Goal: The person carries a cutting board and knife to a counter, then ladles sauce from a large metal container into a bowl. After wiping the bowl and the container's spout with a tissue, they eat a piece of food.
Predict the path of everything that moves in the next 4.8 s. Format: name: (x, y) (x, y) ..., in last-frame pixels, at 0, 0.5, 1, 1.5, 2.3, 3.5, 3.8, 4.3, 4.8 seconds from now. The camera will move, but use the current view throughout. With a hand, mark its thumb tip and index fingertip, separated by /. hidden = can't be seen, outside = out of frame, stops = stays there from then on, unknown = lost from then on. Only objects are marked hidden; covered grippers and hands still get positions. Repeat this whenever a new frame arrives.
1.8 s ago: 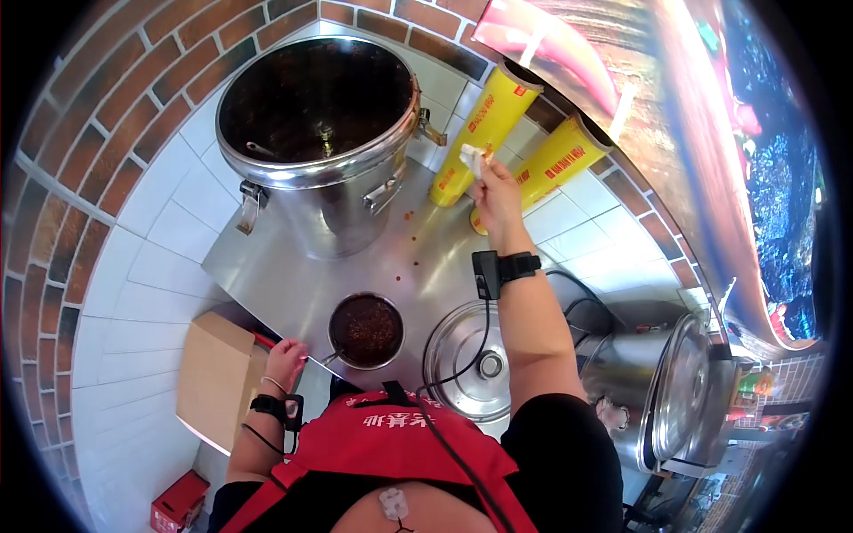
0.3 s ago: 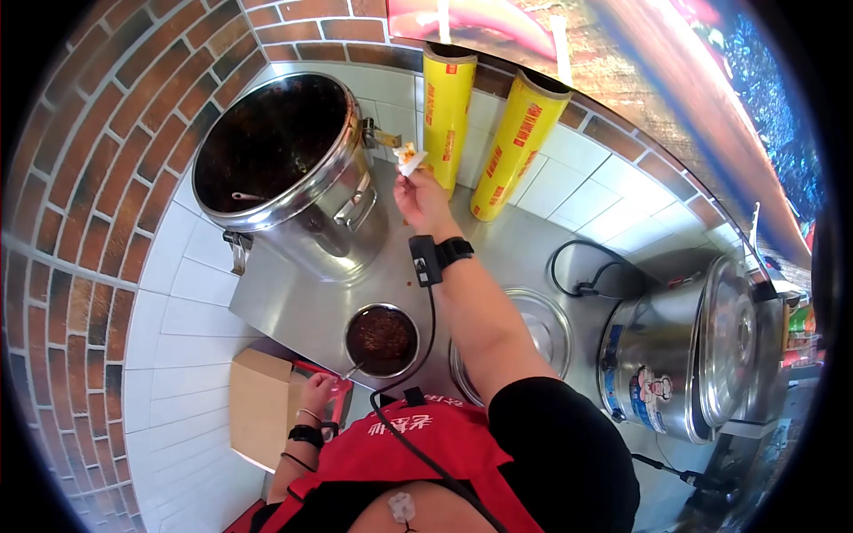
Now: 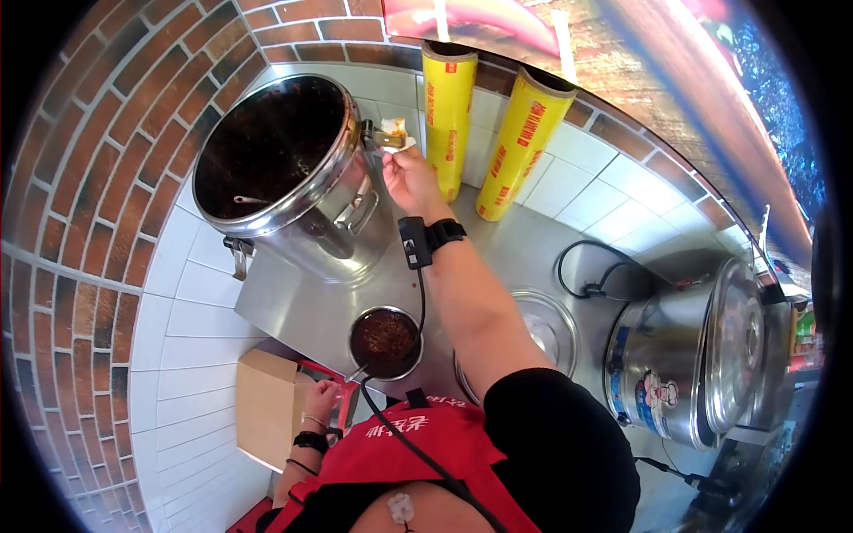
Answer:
crumpled stained tissue: (396, 135) (400, 140) (399, 136) (393, 143) (423, 151) (366, 106) (366, 116) (358, 118) (356, 148)
right hand: (395, 147)/(394, 137) (401, 149)/(396, 138) (399, 138)/(399, 139) (396, 138)/(394, 135) (429, 153)/(425, 148) (362, 113)/(373, 114) (364, 123)/(370, 119) (359, 123)/(370, 121) (354, 155)/(357, 153)

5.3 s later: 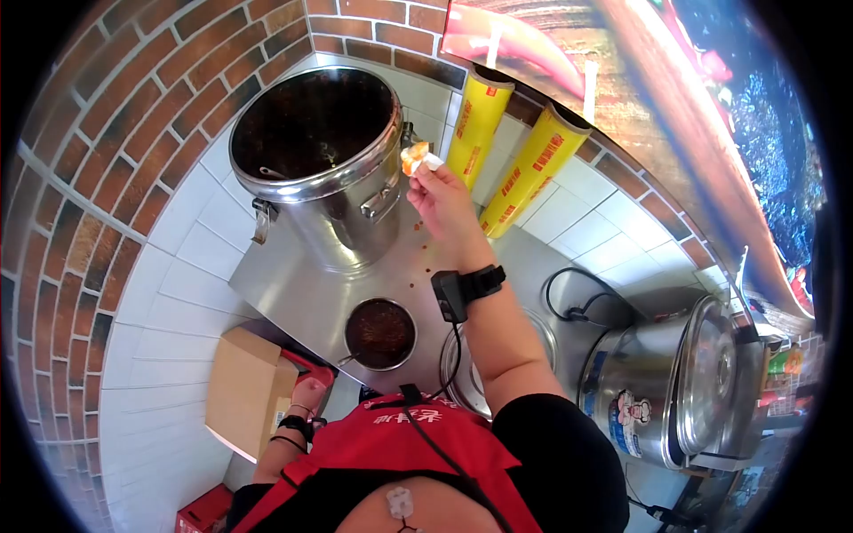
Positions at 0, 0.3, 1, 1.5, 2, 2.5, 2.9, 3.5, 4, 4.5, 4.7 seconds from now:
crumpled stained tissue: (418, 159) (427, 112) (401, 99) (395, 118) (391, 119) (395, 81) (395, 93) (355, 155) (327, 109) (519, 289) (548, 343)
left hand: (322, 383)/(320, 385) (312, 389)/(312, 392) (319, 390)/(318, 392) (323, 381)/(323, 384) (318, 376)/(318, 378) (313, 385)/(312, 388) (316, 385)/(315, 385) (319, 382)/(319, 383) (318, 380)/(318, 381) (328, 357)/(323, 354) (430, 359)/(427, 351)
right hand: (424, 162)/(417, 162) (431, 116)/(426, 108) (410, 98)/(402, 93) (404, 117)/(398, 107) (399, 126)/(390, 118) (403, 77)/(399, 75) (401, 87)/(391, 86) (364, 146)/(362, 141) (341, 116)/(335, 115) (526, 296)/(522, 292) (552, 350)/(547, 343)

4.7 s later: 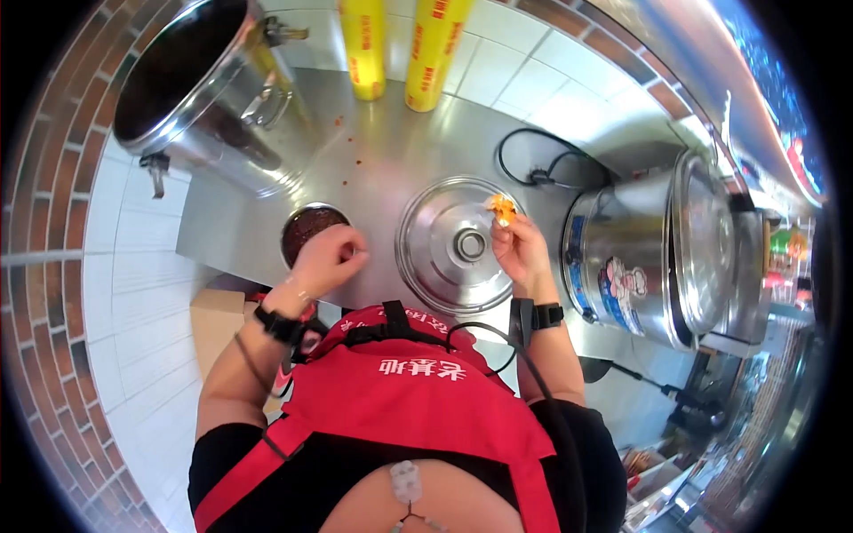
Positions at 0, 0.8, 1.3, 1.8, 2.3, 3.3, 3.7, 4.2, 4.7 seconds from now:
crumpled stained tissue: (501, 208) (562, 288) (594, 271) (566, 258) (543, 331) (563, 520) (602, 522) (637, 518) (660, 508)
round steel lid: (468, 245) (475, 248) (484, 202) (182, 73) (168, 49) hidden hidden hidden hidden
left hand: (362, 256)/(358, 247) (478, 240)/(476, 234) (488, 192)/(487, 185) (146, 50)/(145, 47) (149, 46)/(146, 48) (570, 425)/(575, 420) (619, 474)/(623, 473) (629, 519)/(634, 516) (657, 511)/(660, 508)
right hand: (508, 216)/(499, 209) (566, 291)/(559, 281) (594, 278)/(590, 264) (570, 265)/(567, 253) (546, 338)/(545, 327) (560, 523)/(563, 520) (598, 525)/(600, 523) (635, 522)/(635, 521) (658, 511)/(657, 510)

